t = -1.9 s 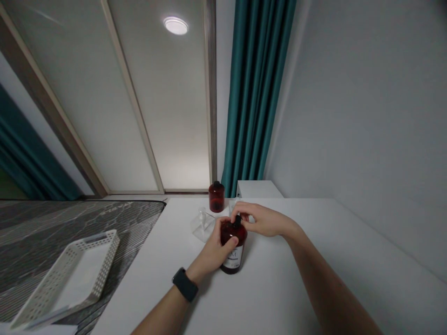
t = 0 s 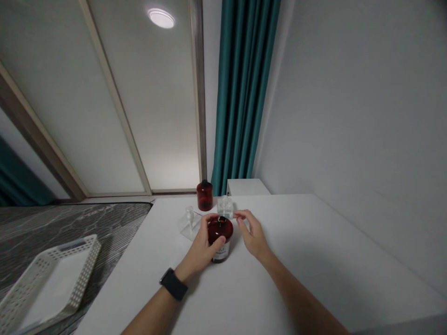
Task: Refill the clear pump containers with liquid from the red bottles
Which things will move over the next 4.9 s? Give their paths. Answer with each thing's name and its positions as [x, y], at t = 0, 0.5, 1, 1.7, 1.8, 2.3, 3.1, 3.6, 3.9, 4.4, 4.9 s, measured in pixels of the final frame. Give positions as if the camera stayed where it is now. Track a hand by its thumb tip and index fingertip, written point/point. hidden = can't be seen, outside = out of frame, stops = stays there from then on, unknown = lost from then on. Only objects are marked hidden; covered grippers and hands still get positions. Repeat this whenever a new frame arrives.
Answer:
red bottle with white label: [220, 239] [217, 241] [227, 235] [245, 220] stops
clear square container: [191, 226] [191, 226] [191, 226] [191, 226] [191, 226] [191, 226] [191, 226] [197, 227] [205, 235] [208, 243] [208, 245]
white pump head with tube: [190, 215] [190, 215] [190, 215] [190, 215] [190, 215] [190, 215] [191, 217] [218, 225] [226, 233] [225, 239] [225, 240]
left hand: [224, 235]/[218, 218] [207, 229]/[210, 226] [209, 229]/[214, 224] [215, 227]/[220, 227] [217, 228]/[221, 228] [212, 222]/[214, 225] [194, 228]/[180, 214] [200, 236]/[192, 218] [206, 244]/[202, 224] [212, 254]/[210, 232] [213, 257]/[211, 234]
right hand: [239, 219]/[233, 214] [219, 240]/[222, 221] [228, 234]/[234, 212] [246, 215]/[253, 199] [246, 215]/[252, 199] [250, 217]/[251, 201] [223, 243]/[211, 237] [223, 240]/[219, 224] [221, 240]/[224, 222] [218, 242]/[222, 239] [218, 244]/[222, 240]

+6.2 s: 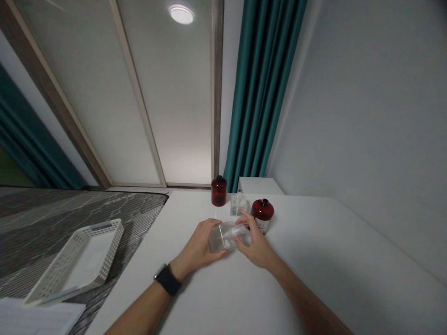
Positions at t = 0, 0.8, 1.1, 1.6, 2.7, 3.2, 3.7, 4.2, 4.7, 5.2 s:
clear square container: [222, 237] [222, 236] [225, 238] [224, 239] [226, 239] [228, 241] stops
white pump head with tube: [240, 232] [240, 230] [240, 232] [239, 231] [244, 226] [251, 224] [251, 222] [250, 223] [252, 221] [239, 228]
left hand: [225, 251]/[224, 226] [225, 249]/[223, 226] [227, 252]/[225, 227] [228, 252]/[225, 227] [228, 250]/[225, 225] [228, 254]/[226, 230] [228, 253]/[225, 230] [227, 253]/[226, 229] [226, 252]/[225, 226] [223, 242]/[225, 227]
right hand: [237, 238]/[238, 213] [236, 237]/[239, 210] [233, 237]/[238, 211] [232, 239]/[237, 211] [245, 229]/[247, 210] [250, 226]/[254, 209] [245, 227]/[251, 208] [246, 228]/[252, 210] [248, 225]/[257, 208] [236, 232]/[245, 220]

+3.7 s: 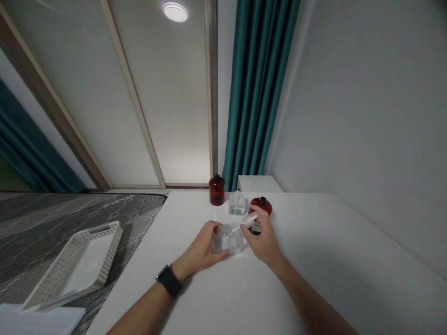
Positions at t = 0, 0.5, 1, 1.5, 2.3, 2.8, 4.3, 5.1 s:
white pump head with tube: [249, 221] [248, 222] [251, 219] [236, 227] [215, 216] [207, 218] [201, 216] [203, 216]
left hand: [226, 253]/[224, 229] [226, 252]/[224, 228] [225, 251]/[223, 225] [221, 241]/[223, 226] [207, 224]/[208, 225] [199, 224]/[198, 225] [195, 222]/[192, 222] [215, 232]/[216, 222]
right hand: [243, 225]/[249, 207] [244, 226]/[250, 208] [246, 223]/[255, 206] [235, 231]/[243, 218] [233, 232]/[239, 210] [233, 233]/[235, 213] [234, 233]/[235, 213] [261, 218]/[257, 208]

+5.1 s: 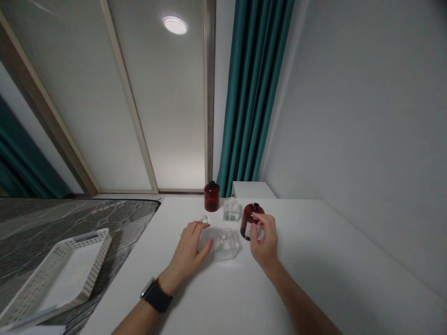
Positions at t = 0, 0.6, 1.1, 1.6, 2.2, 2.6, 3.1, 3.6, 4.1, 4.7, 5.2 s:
red bottle with white label: [251, 221] [252, 221] [249, 227] [247, 230] [247, 233] [242, 240] [238, 244] [237, 242] [236, 245] stops
clear square container: [225, 245] [226, 244] [225, 244] [224, 244] [223, 242] [219, 245] [215, 244] [213, 243] [211, 242] [213, 245] [213, 246]
left hand: [209, 239]/[211, 229] [217, 247]/[220, 232] [217, 248]/[220, 232] [217, 248]/[220, 232] [223, 252]/[218, 231] [222, 258]/[217, 229] [219, 253]/[214, 232] [220, 253]/[212, 223] [217, 253]/[210, 222] [217, 261]/[215, 229] [217, 262]/[215, 232]
right hand: [255, 224]/[251, 214] [247, 215]/[260, 207] [250, 224]/[251, 210] [243, 232]/[249, 208] [242, 230]/[250, 213] [237, 240]/[244, 220] [231, 245]/[237, 223] [228, 248]/[233, 221] [227, 249]/[230, 224] [230, 255]/[226, 231] [230, 258]/[224, 235]

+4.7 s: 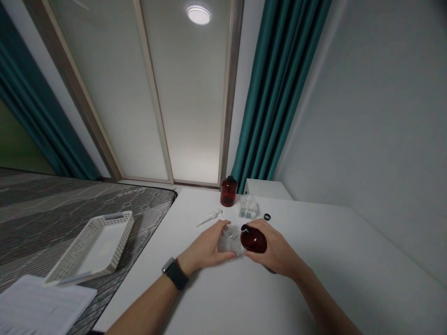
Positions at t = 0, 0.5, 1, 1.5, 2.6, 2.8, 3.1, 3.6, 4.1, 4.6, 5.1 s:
red bottle with white label: [257, 243] [254, 245] [261, 250] [267, 256] [272, 259] stops
clear square container: [231, 240] [231, 241] [234, 244] [238, 250] [241, 254] stops
left hand: [233, 256]/[232, 224] [233, 257]/[232, 227] [237, 260]/[235, 229] [242, 267]/[241, 235] [245, 272]/[244, 239] [245, 272]/[244, 239] [245, 272]/[242, 240] [246, 273]/[241, 241] stops
right hand: [247, 252]/[244, 228] [248, 256]/[243, 231] [256, 262]/[245, 235] [261, 270]/[247, 241] [266, 274]/[246, 244] unknown

